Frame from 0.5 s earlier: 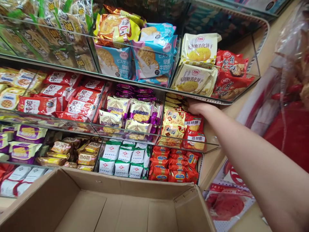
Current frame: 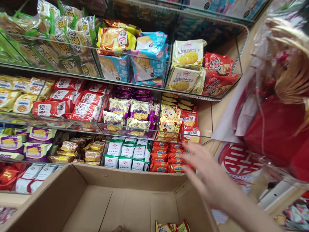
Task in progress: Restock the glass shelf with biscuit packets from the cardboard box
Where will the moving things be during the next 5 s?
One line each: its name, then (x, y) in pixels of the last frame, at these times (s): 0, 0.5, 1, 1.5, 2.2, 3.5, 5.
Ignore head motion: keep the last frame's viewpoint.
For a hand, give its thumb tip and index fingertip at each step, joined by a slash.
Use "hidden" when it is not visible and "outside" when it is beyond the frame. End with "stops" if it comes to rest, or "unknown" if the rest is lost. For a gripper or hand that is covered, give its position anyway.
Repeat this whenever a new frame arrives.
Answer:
yellow biscuit packet with red trim: hidden (134, 214) (167, 186) (162, 185) (170, 171) (192, 104) hidden
right hand: (186, 165)/(179, 155) (172, 210)/(169, 191) (179, 170)/(177, 176) (161, 187)/(160, 183) (176, 181)/(181, 167) (198, 111)/(198, 114) (185, 166)/(177, 161)

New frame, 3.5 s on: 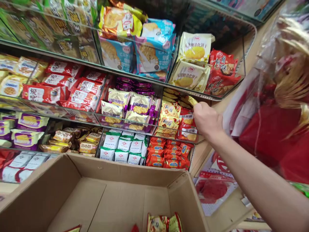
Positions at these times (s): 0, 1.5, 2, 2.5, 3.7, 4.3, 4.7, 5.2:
red biscuit packet: hidden hidden hidden hidden (162, 184) (190, 123) (188, 123) (186, 117)
right hand: (199, 109)/(197, 112) (182, 162)/(175, 156) outside/(151, 227) (148, 226)/(143, 212) (165, 177)/(167, 170) (189, 121)/(190, 116) (188, 128)/(189, 124) (173, 114)/(180, 111)

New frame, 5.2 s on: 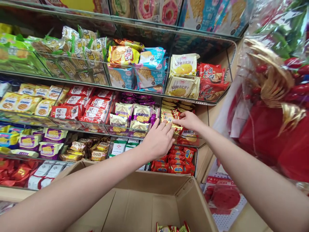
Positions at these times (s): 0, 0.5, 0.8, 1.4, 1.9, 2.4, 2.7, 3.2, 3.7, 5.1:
red biscuit packet: hidden hidden hidden hidden hidden hidden outside outside (162, 202) hidden
left hand: (175, 140)/(175, 129) (182, 139)/(174, 124) (184, 140)/(177, 119) (186, 138)/(177, 118) (185, 138)/(179, 119) (187, 139)/(182, 122) (187, 140)/(184, 120) (181, 145)/(187, 128) (159, 189)/(159, 188) outside/(138, 228)
right hand: (173, 121)/(179, 118) (176, 113)/(180, 110) (176, 114)/(179, 113) (185, 134)/(187, 128) (181, 132)/(188, 127) (188, 129)/(184, 125) (196, 133)/(196, 122) outside (169, 190)/(169, 192) outside/(173, 231)

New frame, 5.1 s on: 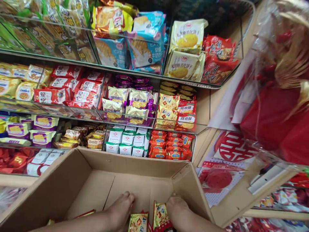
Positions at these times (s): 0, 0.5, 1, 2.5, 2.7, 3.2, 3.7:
yellow biscuit packet with red trim: hidden (172, 198) (177, 176) (185, 190) (215, 161) (201, 106) (199, 115)
left hand: (129, 213)/(136, 206) (152, 201)/(152, 181) (167, 158)/(171, 167) (185, 188)/(186, 171) (186, 150)/(194, 138) (194, 115)/(187, 107) (190, 114)/(185, 109)
right hand: (174, 210)/(168, 207) (178, 201)/(171, 194) (192, 162)/(188, 174) (195, 190)/(192, 166) (224, 168)/(222, 155) (200, 111)/(206, 110) (203, 119)/(200, 114)

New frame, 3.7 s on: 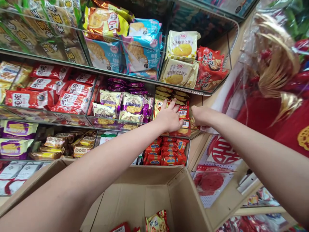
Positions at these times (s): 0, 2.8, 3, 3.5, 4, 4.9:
yellow biscuit packet with red trim: (193, 121) (190, 114) hidden hidden hidden hidden
yellow biscuit packet with red trim: outside outside outside outside outside (157, 194)
left hand: (184, 120)/(180, 115) (180, 120)/(182, 117) (183, 122)/(183, 117) (193, 132)/(199, 119) (145, 204)/(145, 204) (149, 175)/(147, 180)
right hand: (197, 124)/(193, 119) (190, 118)/(187, 118) (189, 116)/(186, 113) outside (160, 229)/outside (168, 170)/(168, 180)

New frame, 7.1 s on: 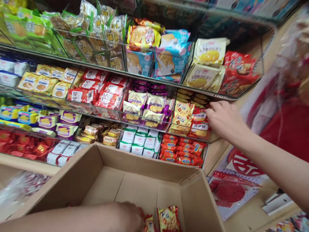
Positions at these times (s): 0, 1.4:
yellow biscuit packet with red trim: (149, 224) (167, 182)
left hand: outside (165, 165)/(163, 171)
right hand: (211, 114)/(210, 115) (171, 167)/(170, 172)

